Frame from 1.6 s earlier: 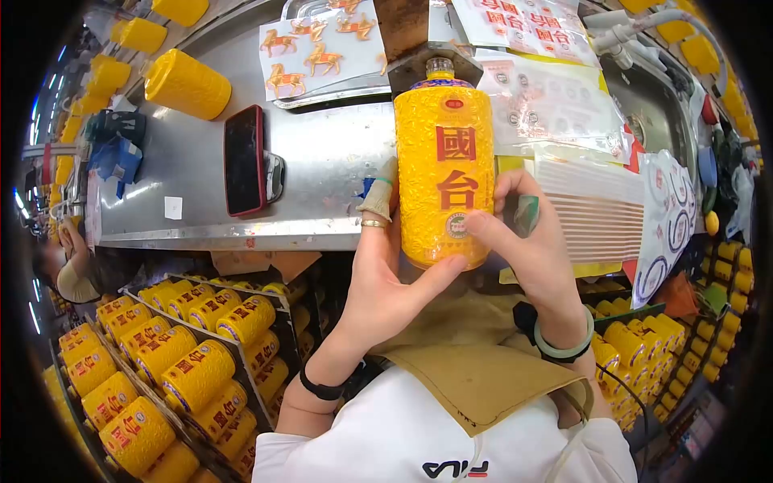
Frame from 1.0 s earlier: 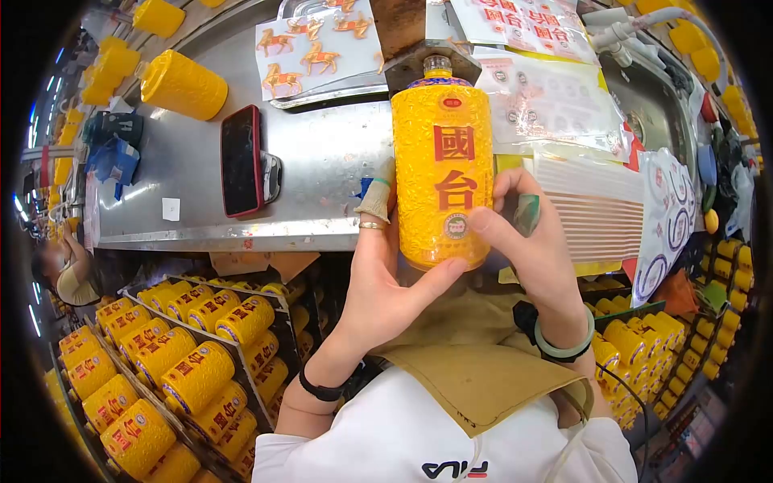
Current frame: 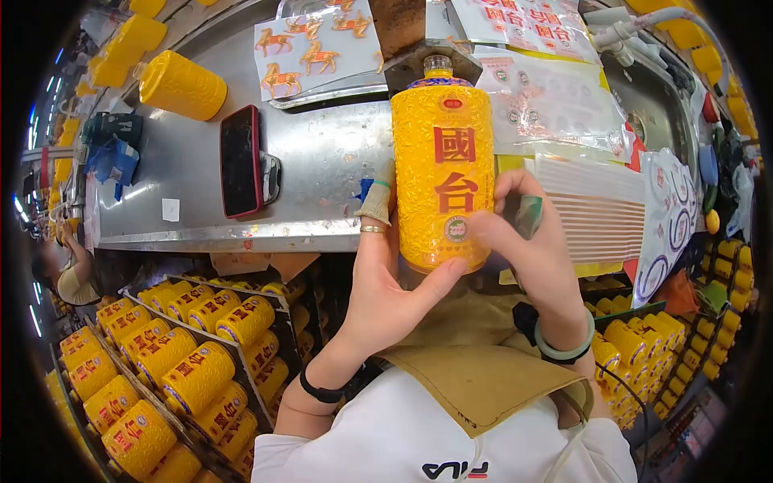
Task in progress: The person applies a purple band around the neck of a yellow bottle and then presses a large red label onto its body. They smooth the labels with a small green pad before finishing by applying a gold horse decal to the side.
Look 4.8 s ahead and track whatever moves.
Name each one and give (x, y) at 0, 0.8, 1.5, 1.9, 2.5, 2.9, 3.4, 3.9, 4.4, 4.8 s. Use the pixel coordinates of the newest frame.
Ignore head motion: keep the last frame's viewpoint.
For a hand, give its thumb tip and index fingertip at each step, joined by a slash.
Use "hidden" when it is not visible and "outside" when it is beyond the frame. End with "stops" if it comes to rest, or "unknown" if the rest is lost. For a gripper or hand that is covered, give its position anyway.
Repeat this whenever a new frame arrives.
green and black squeegee pad: (525, 215) (451, 227) (533, 247) (515, 278) (501, 291) (477, 300) (500, 283) (494, 285) (523, 272) (531, 249)
left hand: (464, 264)/(407, 173) (467, 263)/(400, 168) (445, 260)/(393, 180) (463, 264)/(392, 170) (458, 257)/(397, 169) (414, 267)/(388, 174) (444, 258)/(442, 207) (432, 260)/(392, 194) (447, 259)/(477, 255) (444, 264)/(448, 237)
right hand: (471, 218)/(491, 198) (490, 224)/(469, 194) (544, 227)/(547, 211) (528, 257)/(528, 240) (510, 269)/(512, 253) (484, 276)/(483, 264) (514, 256)/(512, 246) (509, 257)/(504, 248) (540, 244)/(530, 225) (542, 242)/(550, 203)

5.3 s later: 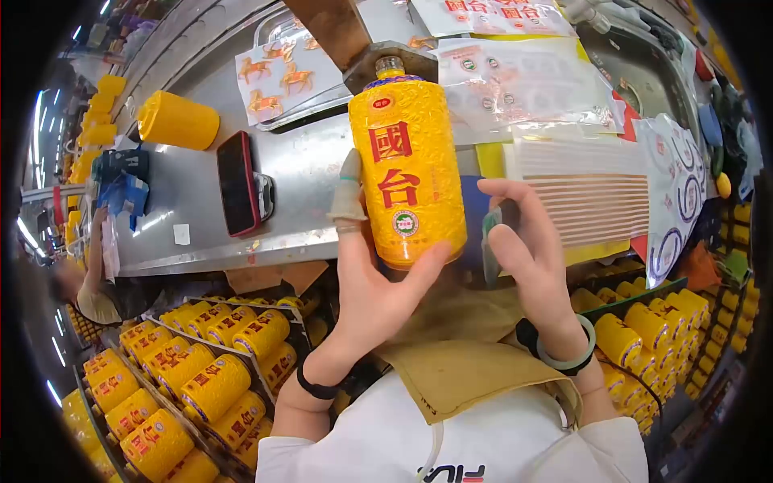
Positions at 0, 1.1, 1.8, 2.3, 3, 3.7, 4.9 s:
yellow bottle with red characters: (407, 167) (407, 169) (409, 166) (406, 169) (406, 167) (397, 153) (404, 169)
green and black squeegee pad: (498, 242) (457, 241) (437, 254) (495, 261) (473, 108) (499, 127) (452, 209)
left hand: (441, 251)/(353, 163) (431, 252)/(349, 177) (412, 246)/(344, 171) (430, 262)/(390, 211) (448, 263)/(403, 185) (432, 246)/(429, 215) (411, 221)/(376, 153)
right hand: (484, 235)/(483, 190) (482, 293)/(447, 274) (454, 301)/(432, 303) (510, 259)/(524, 234) (491, 120)/(484, 83) (510, 127)/(497, 94) (473, 210)/(448, 167)

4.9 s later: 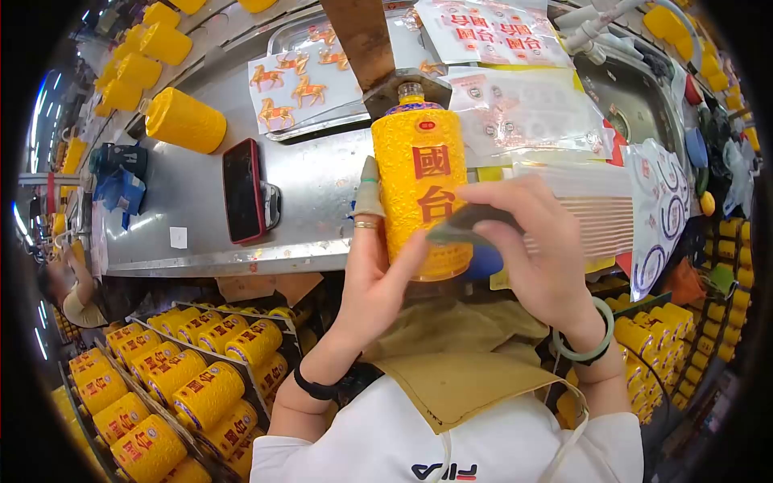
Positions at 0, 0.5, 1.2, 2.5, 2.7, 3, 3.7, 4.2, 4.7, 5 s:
green and black squeegee pad: (469, 226) (468, 251) (496, 266) (460, 294) (503, 261) (452, 206) (456, 253) (435, 59) (547, 137) (564, 192)
left hand: (428, 235)/(396, 172) (384, 356)/(366, 199) (408, 263)/(402, 250) (416, 267)/(399, 222) (412, 268)/(385, 219) (425, 268)/(385, 220) (412, 263)/(373, 209) (418, 264)/(385, 217) (437, 265)/(426, 235) (448, 266)/(381, 187)
right hand: (485, 227)/(469, 189) (483, 288)/(472, 273) (512, 252)/(513, 233) (469, 281)/(474, 261) (517, 246)/(516, 230) (470, 207)/(450, 169) (476, 279)/(468, 275) (445, 97)/(438, 70) (564, 124)/(563, 100) (529, 190)/(530, 159)

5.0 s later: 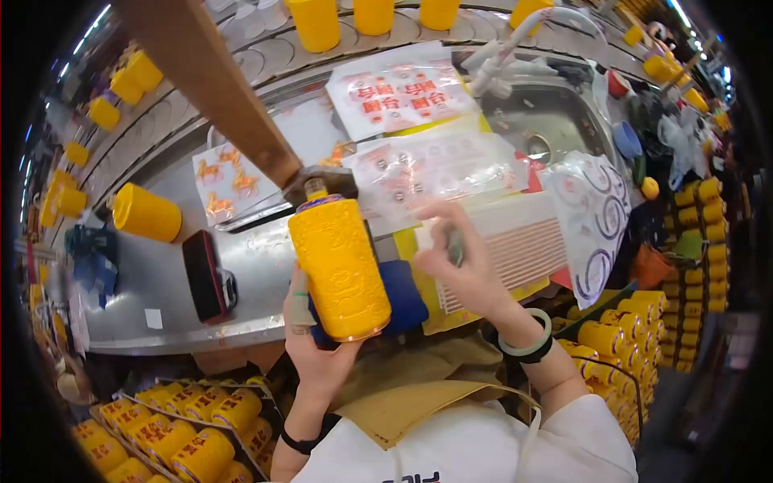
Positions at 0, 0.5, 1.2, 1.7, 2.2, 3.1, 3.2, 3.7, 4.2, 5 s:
green and black squeegee pad: (454, 245) (471, 194) (440, 283) (392, 324) (425, 275) (389, 239) stops
gold horse decal: (244, 182) (244, 182) (257, 188) (249, 197) (312, 246) (342, 261) stops
left hand: (373, 324)/(303, 270) (369, 345)/(296, 266) (274, 217)/(265, 207) (256, 209)/(249, 189) (345, 285)/(328, 256) (315, 266)/(302, 227) (311, 263)/(300, 226) (310, 266)/(298, 227) (298, 271)/(296, 237) (315, 278)/(295, 238)
right hand: (420, 252)/(419, 224) (451, 190)/(445, 179) (413, 274)/(404, 261) (369, 330)/(345, 301) (389, 272)/(382, 240) (347, 256)/(352, 198) (346, 254)/(351, 196) (343, 257)/(351, 198) (351, 247)/(356, 197) (347, 247)/(355, 198)

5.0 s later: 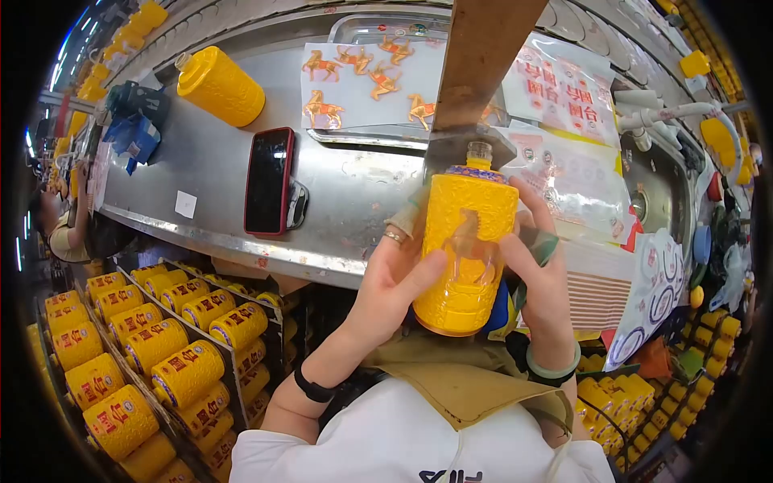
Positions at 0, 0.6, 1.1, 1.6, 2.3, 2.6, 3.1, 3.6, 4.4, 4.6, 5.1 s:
gold horse decal: (470, 246) (468, 247) (471, 247) (470, 247) (472, 247) (474, 248) (471, 249) (470, 249) (487, 249) stops
left hand: (448, 259)/(426, 194) (460, 276)/(432, 194) (460, 275)/(433, 193) (462, 262)/(434, 189) (459, 244)/(433, 179) (458, 242)/(434, 179) unknown
right hand: (496, 239)/(513, 184) (489, 244)/(510, 185) (499, 240)/(513, 184) (489, 244)/(510, 186) (493, 244)/(510, 187) (505, 237)/(512, 189) (490, 245)/(511, 186) (491, 243)/(510, 186) (537, 219)/(503, 202) (532, 225)/(503, 203) (541, 234)/(521, 197)

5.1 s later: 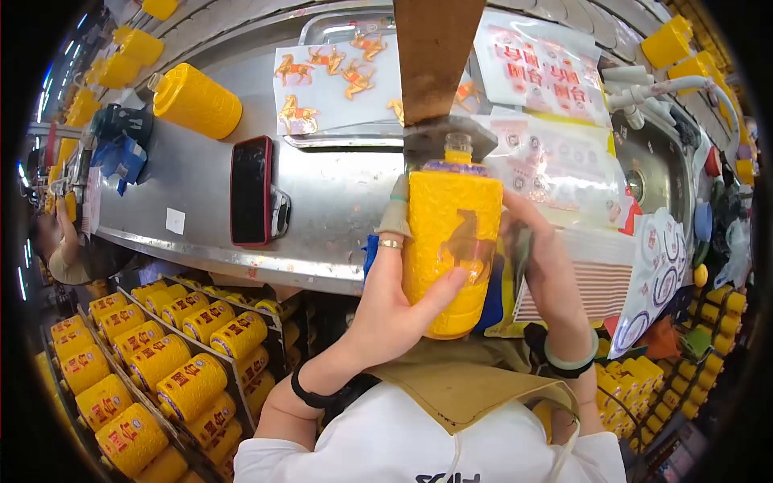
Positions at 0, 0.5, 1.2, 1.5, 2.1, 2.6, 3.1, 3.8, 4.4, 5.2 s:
yellow bottle with red characters: (452, 246) (451, 247) (453, 251) (450, 248) (449, 247) (437, 254) (434, 264) (450, 252) stops
green and black squeegee pad: (522, 254) (460, 241) (500, 252) (544, 244) (537, 244) (516, 251) (463, 238) (582, 217) (518, 244) (536, 204)
gold horse decal: (467, 246) (465, 254) (458, 245) (451, 246) (443, 242) (441, 253) (442, 252) (467, 247) (462, 245) (467, 249)
left hand: (461, 278)/(424, 191) (459, 276)/(423, 189) (479, 351)/(423, 227) (467, 330)/(418, 228) (456, 308)/(480, 263) (443, 301)/(431, 244) (451, 317)/(397, 232) (464, 347)/(405, 212) (439, 245)/(410, 177) (473, 321)/(401, 205)
right hand: (528, 227)/(506, 188) (495, 239)/(464, 204) (522, 235)/(529, 203) (560, 231)/(559, 210) (561, 232)/(552, 210) (522, 243)/(520, 209) (502, 267)/(486, 261) (601, 220)/(614, 189) (472, 245)/(498, 187) (549, 196)/(556, 159)

